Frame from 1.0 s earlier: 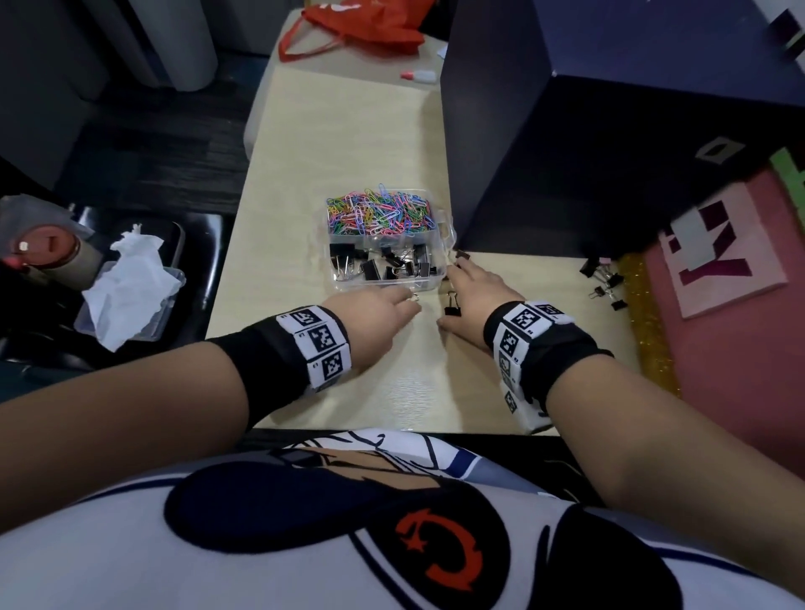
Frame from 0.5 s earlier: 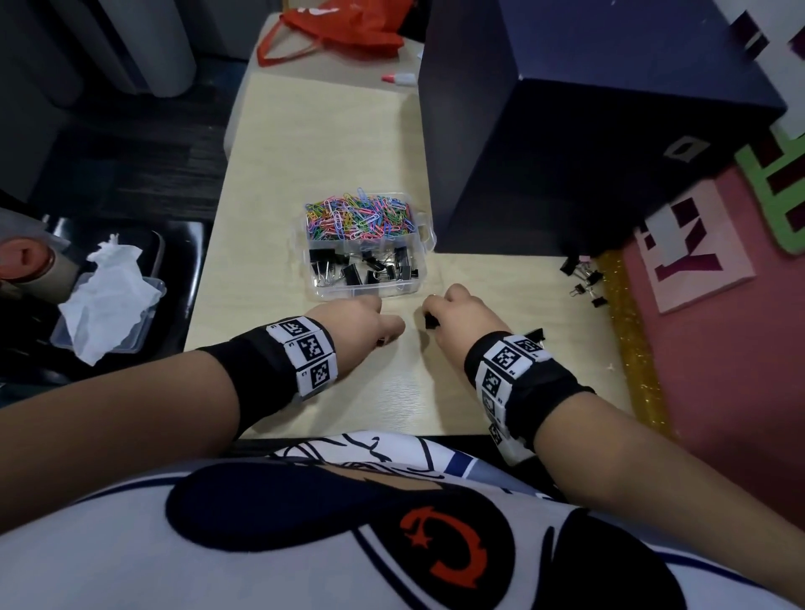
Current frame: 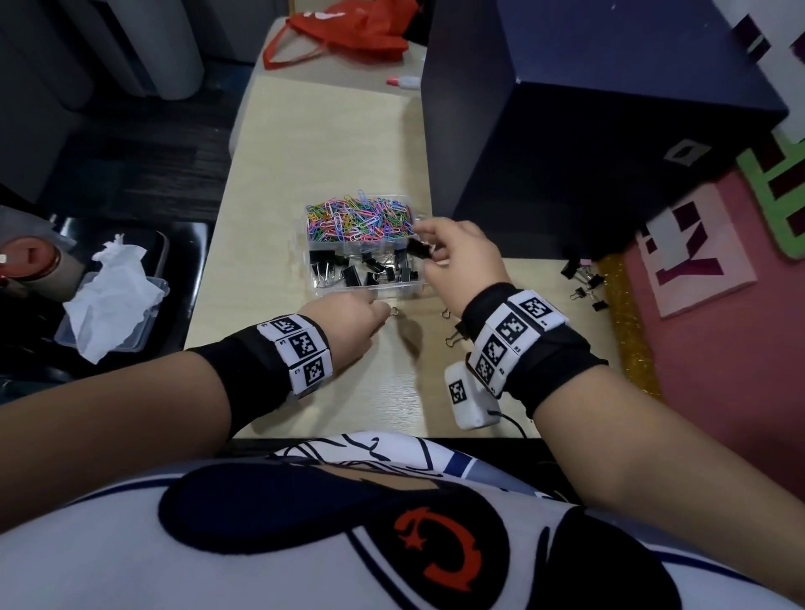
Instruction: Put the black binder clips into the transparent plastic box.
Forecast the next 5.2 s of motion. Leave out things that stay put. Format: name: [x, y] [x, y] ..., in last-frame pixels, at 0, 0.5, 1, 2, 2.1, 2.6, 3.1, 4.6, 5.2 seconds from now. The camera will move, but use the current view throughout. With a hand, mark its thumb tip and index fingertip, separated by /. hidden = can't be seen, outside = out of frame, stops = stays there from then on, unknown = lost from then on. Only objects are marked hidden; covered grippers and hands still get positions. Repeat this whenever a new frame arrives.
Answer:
black binder clip: [394, 312] [396, 325] [411, 326] [411, 312] [404, 300] hidden hidden hidden hidden
black binder clip: [457, 335] [457, 335] [457, 335] [457, 335] [457, 335] [457, 335] [457, 335] [416, 374] hidden
black binder clip: [532, 342] [532, 342] [532, 342] hidden hidden hidden [496, 356] hidden hidden
small black binder clip: [594, 282] [594, 282] [599, 279] hidden hidden hidden [477, 324] [465, 331] [466, 332]
pink binder clip: [586, 263] [586, 263] [586, 263] [443, 303] [441, 303] [447, 301] [455, 298] stops
left hand: [367, 330]/[372, 319] [373, 322]/[376, 316] [390, 322]/[395, 313] [411, 314]/[408, 295] [406, 303]/[402, 282] [364, 276]/[361, 251] [396, 352]/[427, 335] [407, 367]/[426, 358] [402, 374]/[424, 369]
right hand: [429, 261]/[416, 229] [528, 311]/[555, 301] [529, 290]/[562, 270] [467, 318]/[453, 304] [459, 319]/[454, 305] [425, 267]/[424, 239] [521, 342]/[532, 330] [464, 335]/[456, 329] [464, 333]/[462, 327]

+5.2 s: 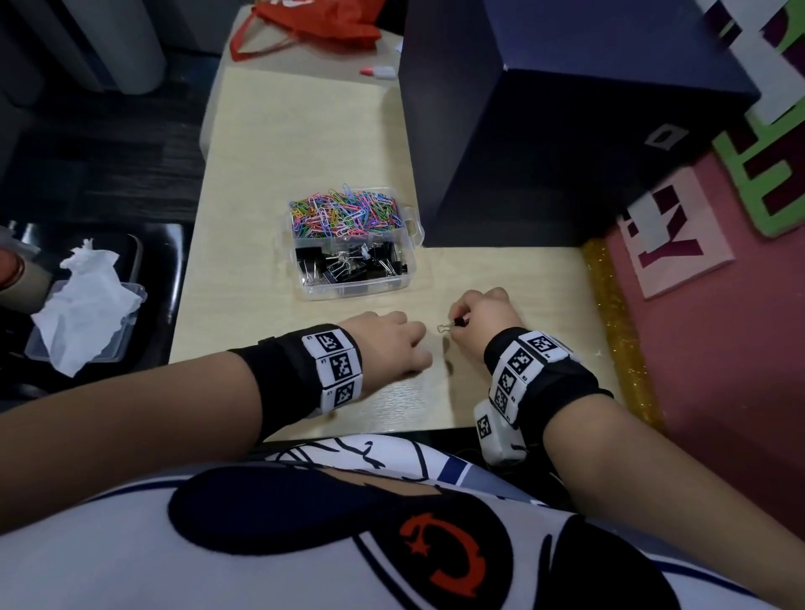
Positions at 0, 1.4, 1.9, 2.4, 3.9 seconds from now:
transparent plastic box of clips: [350, 240] [372, 269] [387, 298] [431, 328] [439, 319]
left hand: [397, 369]/[419, 362] [389, 318]/[380, 325] [341, 282]/[330, 262] [388, 336]/[382, 331] [397, 324]/[386, 330]
right hand: [457, 324]/[454, 318] [442, 354]/[438, 350] [508, 362]/[502, 358] [501, 358]/[501, 347] [503, 317]/[510, 325]

